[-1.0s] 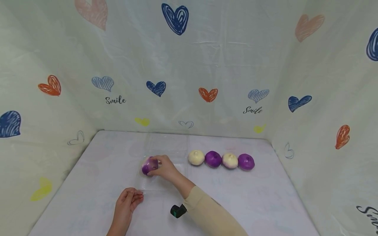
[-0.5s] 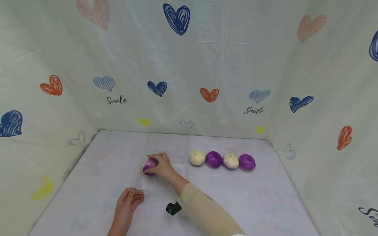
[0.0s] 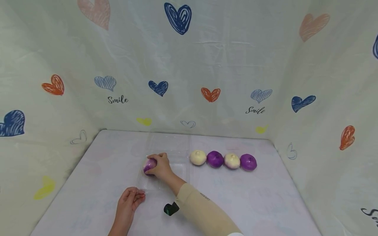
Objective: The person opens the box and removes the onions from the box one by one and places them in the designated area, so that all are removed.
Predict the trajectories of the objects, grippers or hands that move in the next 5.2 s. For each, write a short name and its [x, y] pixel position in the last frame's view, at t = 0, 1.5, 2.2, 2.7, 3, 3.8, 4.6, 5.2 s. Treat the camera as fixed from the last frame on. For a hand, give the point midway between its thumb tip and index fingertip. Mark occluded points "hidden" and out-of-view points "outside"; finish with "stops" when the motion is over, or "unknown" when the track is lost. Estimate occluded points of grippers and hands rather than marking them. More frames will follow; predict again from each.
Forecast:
white and purple onion: [151, 167] [170, 163] [153, 172] [159, 174] [154, 174] [153, 173] [155, 173] [164, 173]
right hand: [143, 167] [165, 163] [179, 161] [167, 171] [158, 175] [145, 180] [149, 175] [159, 172]

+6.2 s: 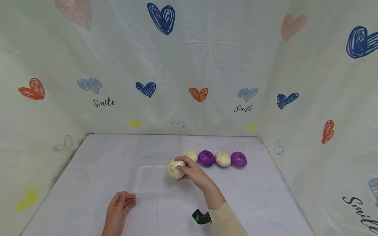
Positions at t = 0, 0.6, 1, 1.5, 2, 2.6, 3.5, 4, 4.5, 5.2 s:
white and purple onion: [177, 168] [190, 168] [200, 170] [213, 169] [222, 169] [229, 168] [241, 168] [249, 166] [257, 161] [257, 160]
right hand: [173, 165] [187, 165] [198, 167] [212, 166] [224, 165] [230, 164] [241, 163] [250, 161] [257, 156] [258, 155]

